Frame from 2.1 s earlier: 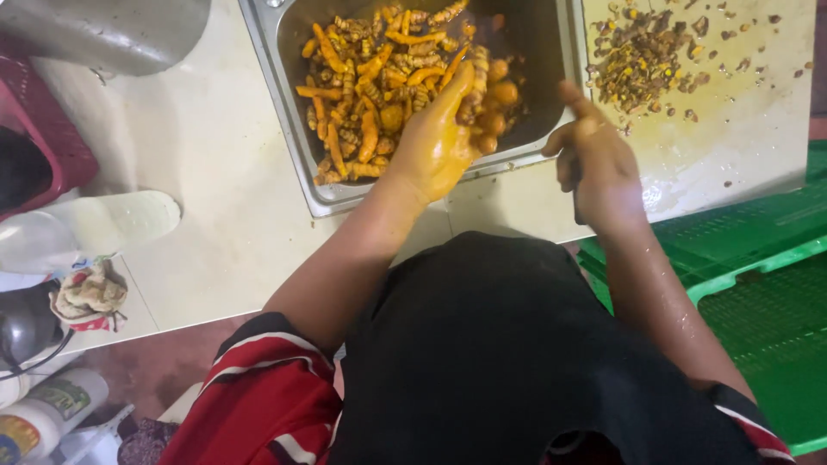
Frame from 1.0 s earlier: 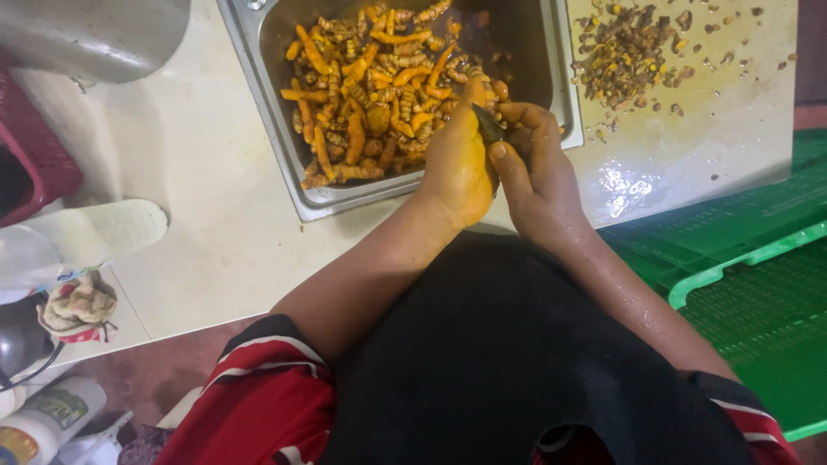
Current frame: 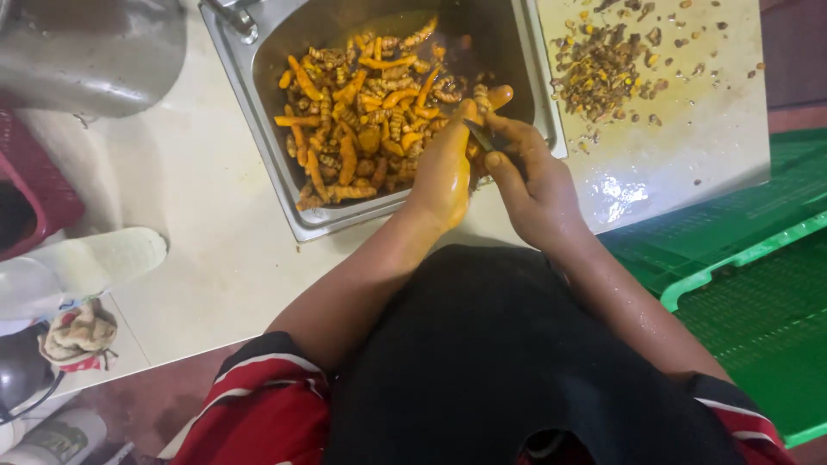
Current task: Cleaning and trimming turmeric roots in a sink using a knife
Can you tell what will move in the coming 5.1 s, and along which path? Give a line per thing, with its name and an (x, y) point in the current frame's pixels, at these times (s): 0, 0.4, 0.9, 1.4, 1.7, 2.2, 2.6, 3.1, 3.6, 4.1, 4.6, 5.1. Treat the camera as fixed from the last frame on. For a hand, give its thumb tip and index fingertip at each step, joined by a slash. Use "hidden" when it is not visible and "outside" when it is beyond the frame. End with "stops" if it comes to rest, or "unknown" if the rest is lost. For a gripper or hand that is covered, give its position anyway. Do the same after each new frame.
small black-handled knife: (496, 152) (506, 142) (518, 133) (552, 135) (503, 154) (600, 151) (494, 156) (488, 156) (487, 155) (570, 161) (497, 161) (489, 164)
ridged turmeric root: (482, 103) (489, 121) (496, 133) (467, 134) (476, 132) (446, 120) (462, 121) (464, 123) (464, 122) (459, 119) (470, 111) (472, 116)
left hand: (475, 85)/(497, 105) (501, 105)/(513, 127) (493, 132)/(503, 144) (464, 134)/(472, 135) (473, 134)/(495, 138) (447, 123)/(456, 101) (452, 105)/(460, 106) (453, 105)/(462, 106) (457, 99)/(461, 103) (452, 117)/(470, 95) (465, 113)/(473, 94) (473, 111)/(474, 103)
right hand: (491, 153)/(487, 116) (504, 148)/(501, 114) (524, 136)/(516, 109) (548, 143)/(548, 92) (514, 164)/(498, 121) (601, 107)/(601, 71) (495, 163)/(496, 109) (486, 158)/(485, 121) (488, 162)/(484, 123) (566, 119)/(578, 71) (504, 172)/(501, 119) (488, 172)/(482, 135)

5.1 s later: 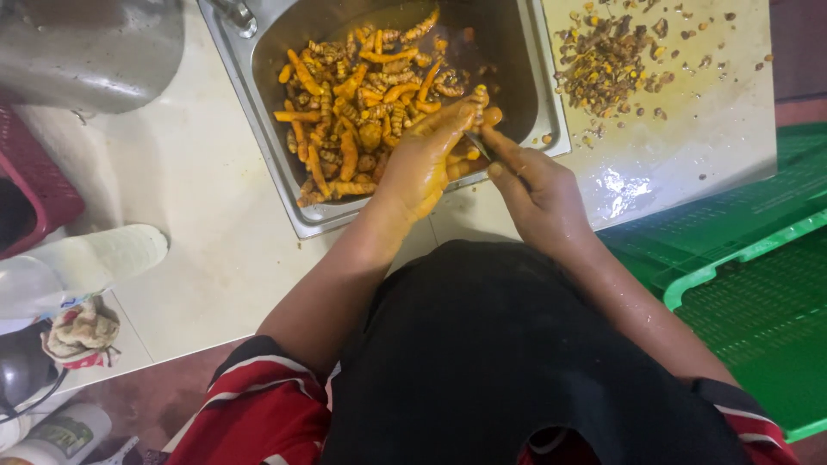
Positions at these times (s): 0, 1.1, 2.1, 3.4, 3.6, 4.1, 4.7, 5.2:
small black-handled knife: (492, 158) (602, 167) (625, 156) (538, 135) (499, 138) (571, 156) (506, 148) (540, 134)
heap of turmeric roots: (364, 111) (394, 107) (366, 96) stops
left hand: (477, 104)/(477, 96) (369, 67)/(345, 34) (454, 150)/(447, 149) (464, 106)/(481, 95) (475, 115)/(482, 97) (455, 106)/(467, 98) (474, 111)/(479, 95) (470, 109)/(477, 98)
right hand: (491, 166)/(486, 128) (610, 124)/(620, 83) (620, 134)/(612, 124) (530, 138)/(533, 87) (495, 147)/(494, 93) (569, 120)/(584, 74) (503, 157)/(500, 106) (538, 137)/(534, 93)

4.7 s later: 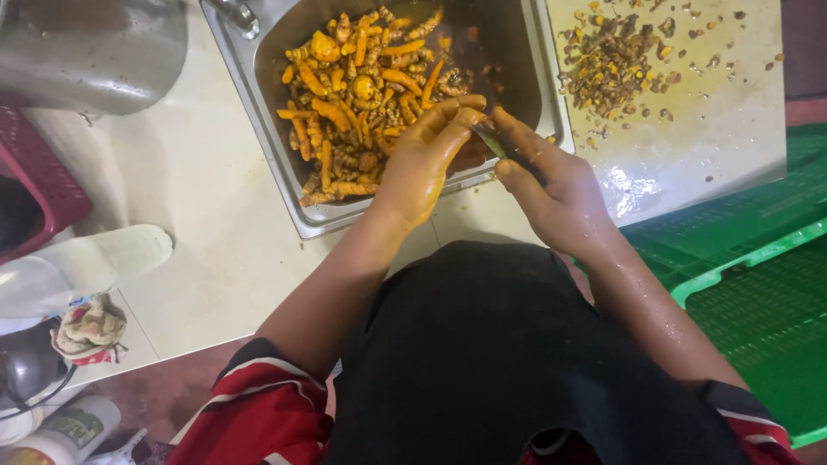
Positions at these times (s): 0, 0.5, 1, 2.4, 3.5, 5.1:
small black-handled knife: (507, 155) (541, 139) (543, 142) (498, 150) (612, 167) (621, 152)
heap of turmeric roots: (364, 101) (364, 101) (364, 101) (364, 101) (364, 101) (402, 103)
left hand: (474, 117)/(480, 100) (470, 116)/(477, 103) (465, 109)/(479, 117) (473, 117)/(480, 133) (346, 154)/(338, 142) (449, 24)/(445, 28)
right hand: (503, 164)/(500, 112) (539, 143)/(535, 99) (533, 139)/(543, 79) (500, 153)/(495, 111) (627, 133)/(637, 106) (641, 130)/(611, 147)

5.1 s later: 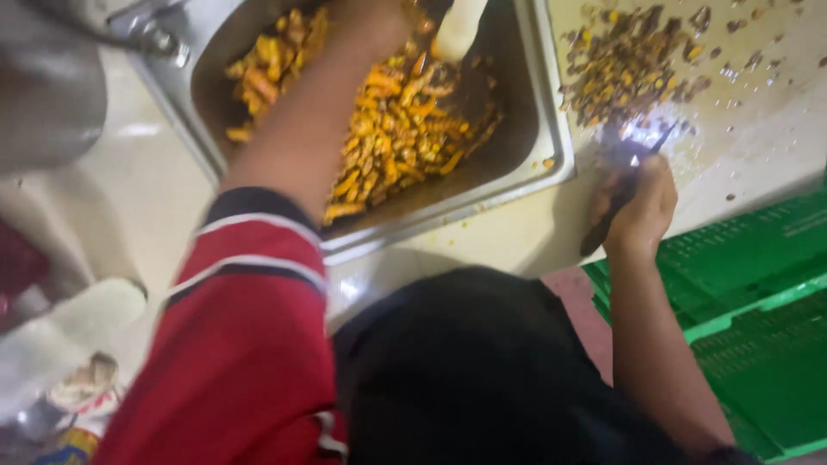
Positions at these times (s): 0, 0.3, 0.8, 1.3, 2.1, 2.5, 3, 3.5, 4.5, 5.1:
small black-handled knife: (629, 185) (632, 181) (630, 191) (631, 191) (588, 217) (471, 250) (503, 222) (515, 235) (620, 222) (486, 265)
thin dark turmeric root: hidden hidden hidden hidden hidden (432, 210) (440, 236) (450, 232) (451, 231) (462, 228)
heap of turmeric roots: (375, 119) (338, 91) (343, 136) (348, 153) (318, 180) stops
left hand: (426, 10)/(421, 10) (468, 59)/(455, 60) (412, 192)/(391, 173) (308, 145)/(323, 135) (407, 192)/(410, 159) (446, 214)/(441, 183) (450, 238)/(452, 206) (448, 219)/(462, 193) (441, 241)/(455, 185) (446, 237)/(464, 206)
right hand: (655, 162)/(618, 175) (654, 155)/(623, 154) (657, 162)/(627, 150) (655, 166)/(635, 147) (592, 184)/(599, 143) (463, 259)/(460, 209) (508, 228)/(495, 189) (503, 245)/(511, 183) (617, 177)/(640, 122) (489, 285)/(487, 212)

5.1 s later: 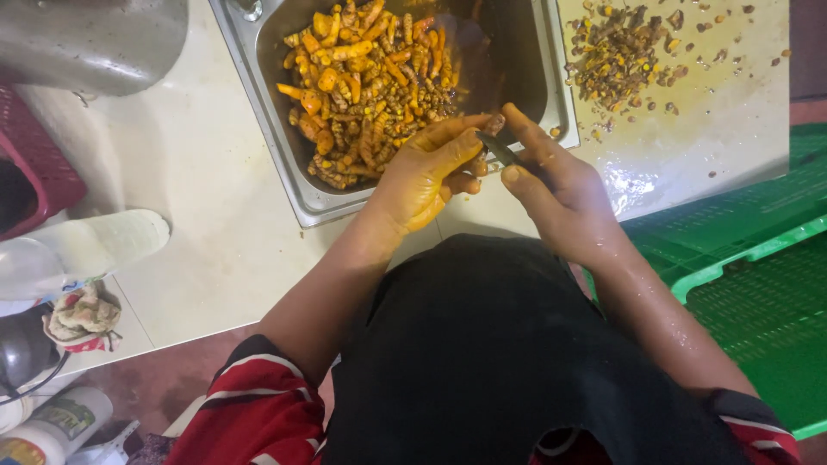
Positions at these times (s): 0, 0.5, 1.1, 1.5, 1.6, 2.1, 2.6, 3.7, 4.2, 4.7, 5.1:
small black-handled knife: (509, 158) (517, 153) (613, 155) (521, 156) (518, 155) (619, 158) (517, 168) (625, 170) (514, 162) (604, 159) (516, 157)
left hand: (475, 139)/(490, 121) (484, 144)/(490, 124) (490, 148)/(497, 122) (501, 149)/(497, 116) (500, 149)/(497, 116) (485, 147)/(494, 111) (488, 142)/(497, 110) (474, 135)/(482, 115) (475, 132)/(478, 125) (479, 127)/(468, 126) (497, 133)/(474, 122)
right hand: (511, 173)/(512, 111) (515, 162)/(512, 120) (615, 114)/(633, 71) (517, 169)/(520, 111) (512, 168)/(513, 114) (619, 116)/(631, 69) (517, 183)/(511, 129) (616, 128)/(632, 79) (516, 170)/(511, 131) (591, 135)/(608, 82) (519, 173)/(521, 121)

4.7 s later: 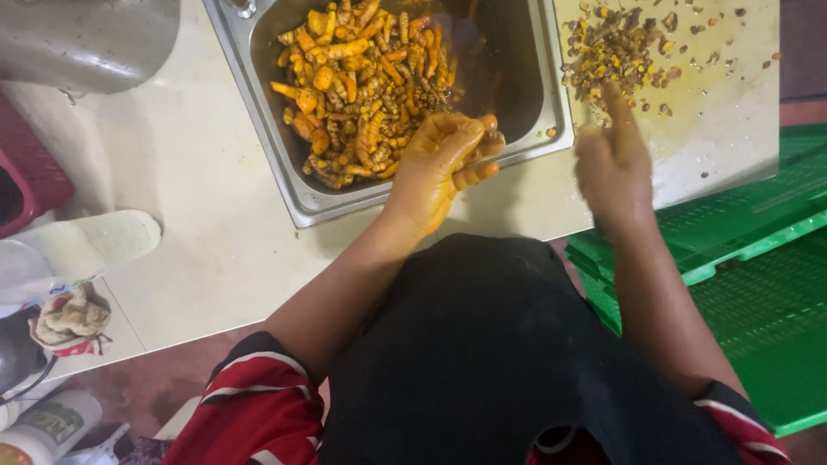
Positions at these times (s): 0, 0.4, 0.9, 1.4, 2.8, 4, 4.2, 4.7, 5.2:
small black-handled knife: (601, 161) (514, 159) (514, 159) (600, 164) (609, 167) (568, 184) (617, 157) (598, 163) (586, 167)
thin dark turmeric root: (487, 139) (498, 135) (495, 138) (492, 133) (495, 139) (457, 159) (396, 124) hidden hidden
left hand: (477, 129)/(466, 127) (496, 135)/(472, 124) (492, 143)/(468, 133) (484, 139)/(463, 133) (487, 144)/(465, 139) (466, 163)/(455, 152) (400, 130)/(400, 120) (384, 101)/(397, 96) (440, 99)/(441, 89)
right hand: (588, 138)/(605, 85) (518, 175)/(519, 123) (520, 172)/(516, 130) (590, 137)/(616, 70) (599, 130)/(646, 61) (558, 160)/(562, 119) (625, 129)/(649, 78) (611, 130)/(598, 117) (593, 140)/(590, 112)

